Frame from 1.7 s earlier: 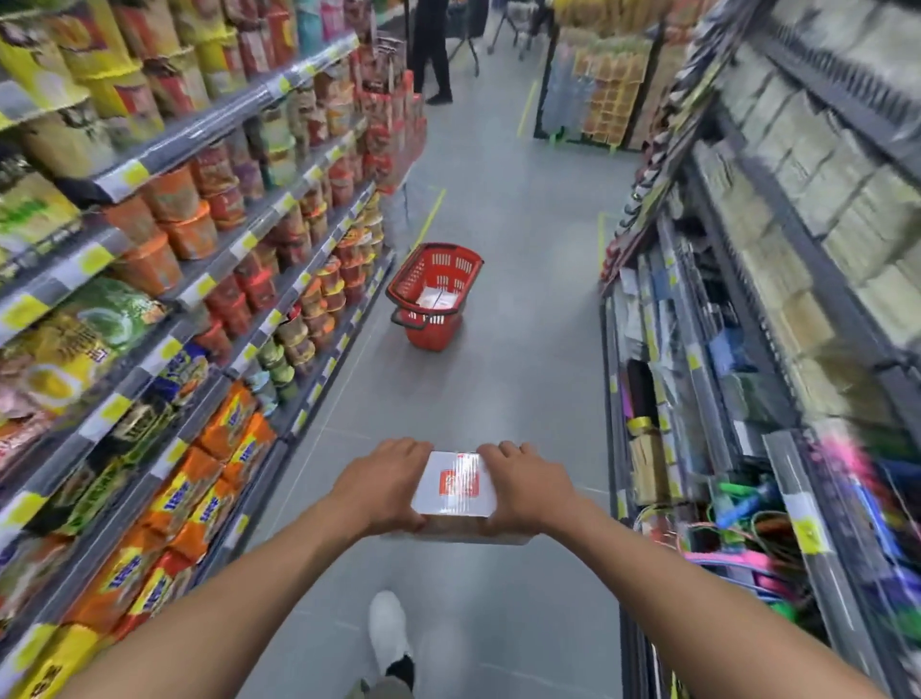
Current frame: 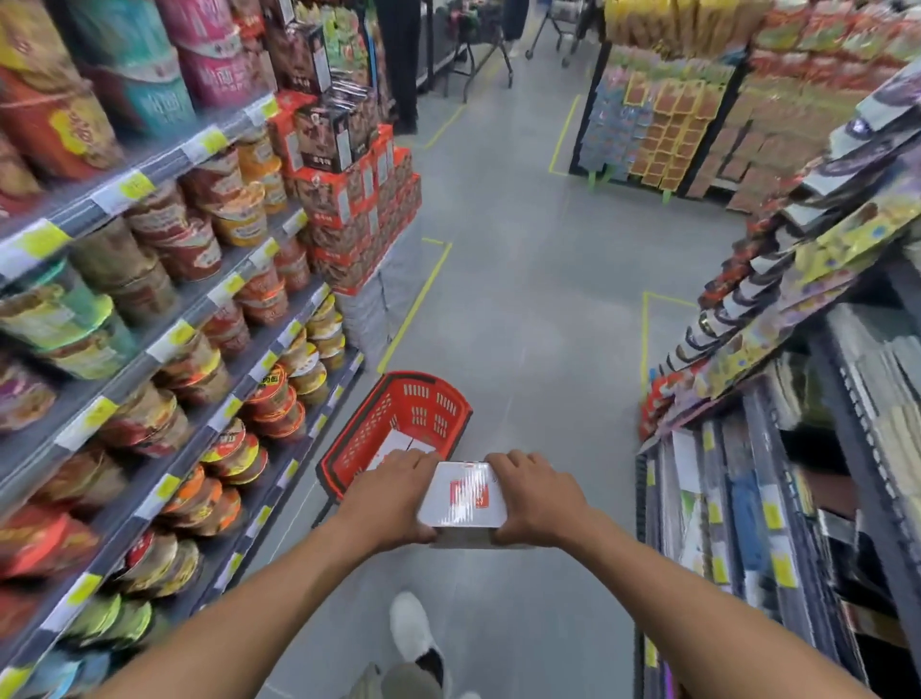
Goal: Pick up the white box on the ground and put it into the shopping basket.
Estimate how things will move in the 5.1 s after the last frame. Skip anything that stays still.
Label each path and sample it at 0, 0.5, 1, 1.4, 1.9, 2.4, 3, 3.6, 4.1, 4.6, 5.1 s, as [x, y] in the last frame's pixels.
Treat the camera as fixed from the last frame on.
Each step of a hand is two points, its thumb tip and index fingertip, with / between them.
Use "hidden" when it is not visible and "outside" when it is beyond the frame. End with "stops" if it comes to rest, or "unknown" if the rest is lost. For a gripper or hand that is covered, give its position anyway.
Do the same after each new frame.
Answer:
white box with red logo: [468, 497] [435, 375] [396, 337] [370, 345] [368, 377] [375, 433] stops
left hand: [445, 533]/[440, 456] [427, 396]/[405, 349] [399, 356]/[359, 331] [376, 367]/[330, 347] [373, 398]/[334, 383] [382, 454]/[349, 443] [378, 465]/[348, 447] [365, 434]/[328, 415] [346, 384]/[288, 359] [344, 447]/[260, 466] [417, 658]/outside
right hand: [484, 531]/[486, 460] [455, 398]/[447, 352] [423, 346]/[392, 317] [397, 345]/[359, 325] [394, 378]/[360, 355] [396, 428]/[367, 412] [398, 437]/[368, 421] [392, 405]/[362, 383] [362, 352]/[326, 315] [345, 390]/[263, 371] [378, 584]/[255, 623]

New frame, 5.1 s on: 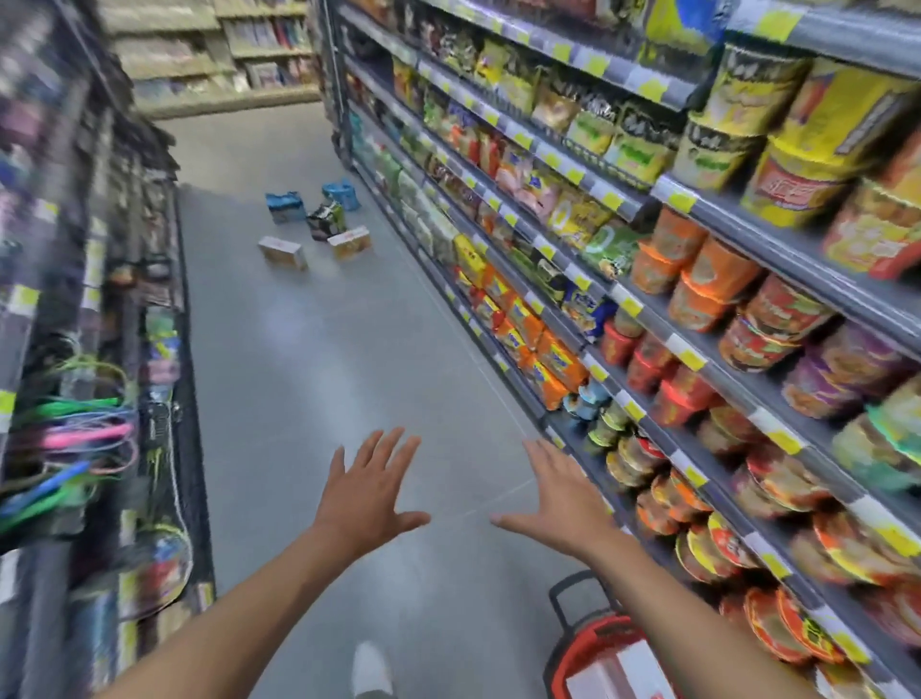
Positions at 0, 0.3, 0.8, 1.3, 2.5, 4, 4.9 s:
left hand: [430, 510]/[412, 429] [334, 445]/[310, 377] [285, 333]/[262, 281] [323, 233]/[297, 198] [290, 141]/[273, 120] [295, 102]/[286, 90] [329, 205]/[321, 195]
right hand: [490, 513]/[526, 433] [379, 442]/[418, 367] [321, 321]/[354, 259] [349, 226]/[369, 187] [319, 131]/[332, 110] [315, 99]/[324, 89] [342, 201]/[339, 190]

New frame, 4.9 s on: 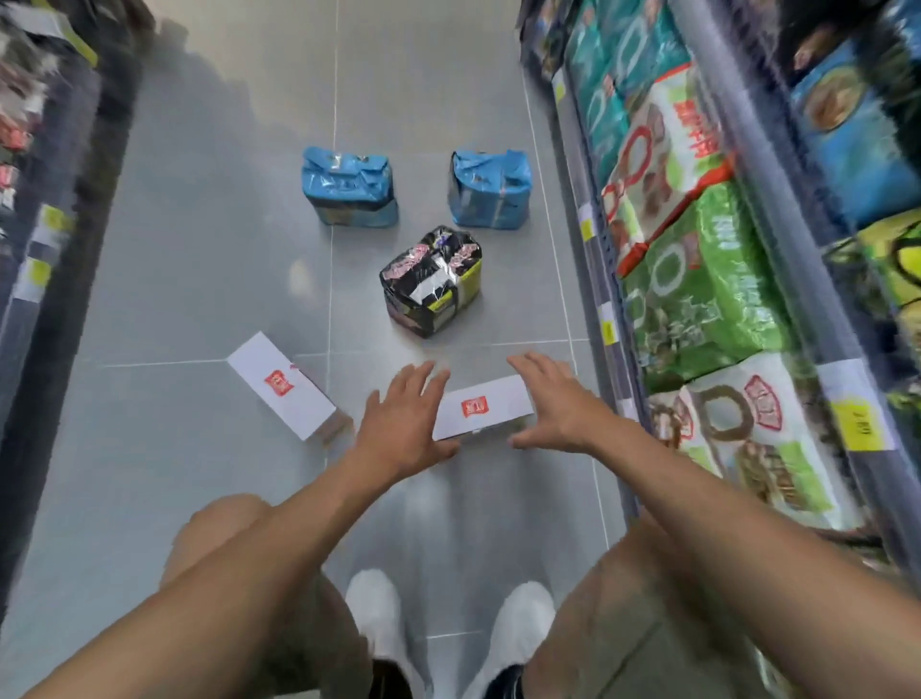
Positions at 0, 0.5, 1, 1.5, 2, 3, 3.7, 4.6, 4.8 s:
white box with red logo: [476, 408] [476, 408] [476, 411] [485, 393] [606, 286] hidden hidden hidden hidden
left hand: [458, 446]/[442, 366] [466, 440]/[448, 385] [470, 434]/[449, 398] [464, 429]/[451, 365] [581, 466]/[474, 77] unknown
right hand: [509, 442]/[512, 354] [487, 428]/[477, 370] [486, 430]/[485, 387] [503, 427]/[502, 358] [776, 468]/[719, 110] unknown

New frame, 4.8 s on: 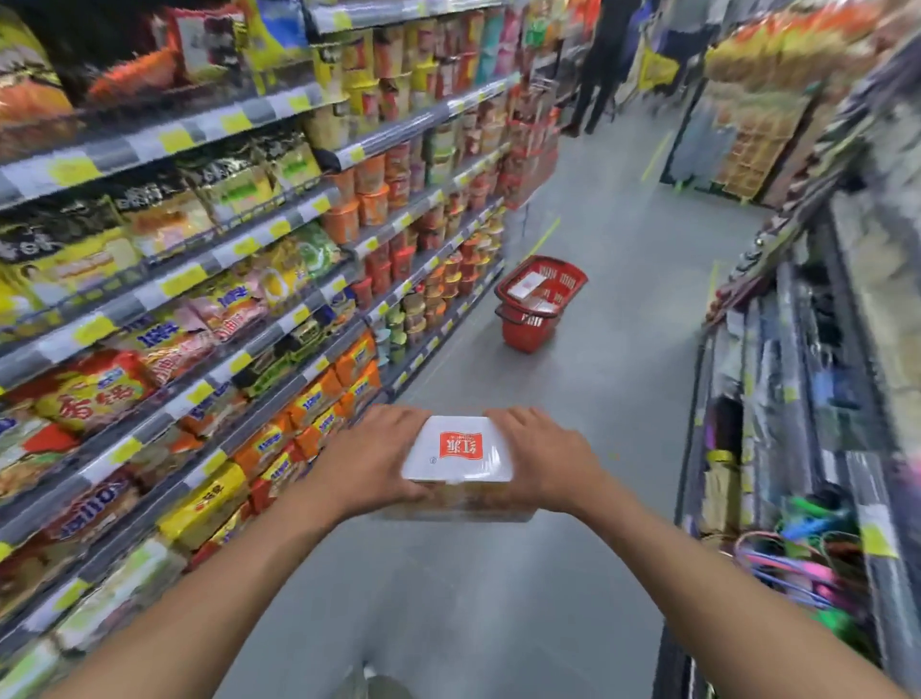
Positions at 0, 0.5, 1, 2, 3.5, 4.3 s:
white box with red logo: [460, 457] [590, 406] [603, 326] [663, 233] [588, 209] [554, 277]
left hand: [439, 488]/[435, 415] [566, 422]/[578, 367] [583, 331]/[596, 293] [652, 236]/[651, 214] [595, 210]/[572, 204] [559, 284]/[541, 276]
right hand: [470, 490]/[483, 414] [596, 438]/[619, 383] [605, 345]/[630, 311] [671, 245]/[675, 224] [602, 207]/[580, 201] [567, 275]/[551, 267]

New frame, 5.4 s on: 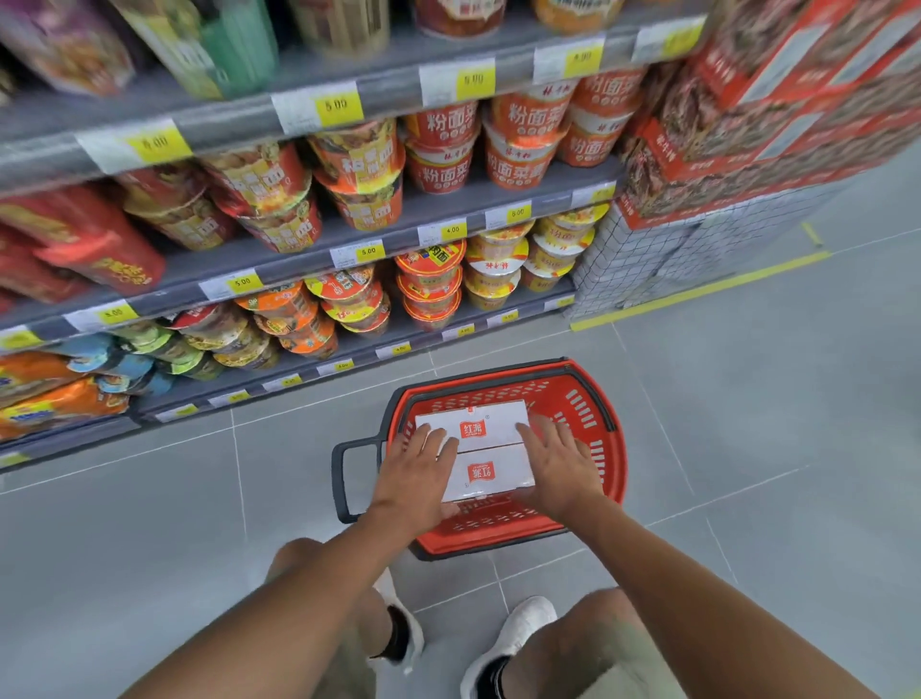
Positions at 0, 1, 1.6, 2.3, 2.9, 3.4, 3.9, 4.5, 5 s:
left hand: [459, 502]/[451, 432] [119, 451]/outside unknown
right hand: [510, 489]/[520, 419] [236, 337]/[262, 71] unknown

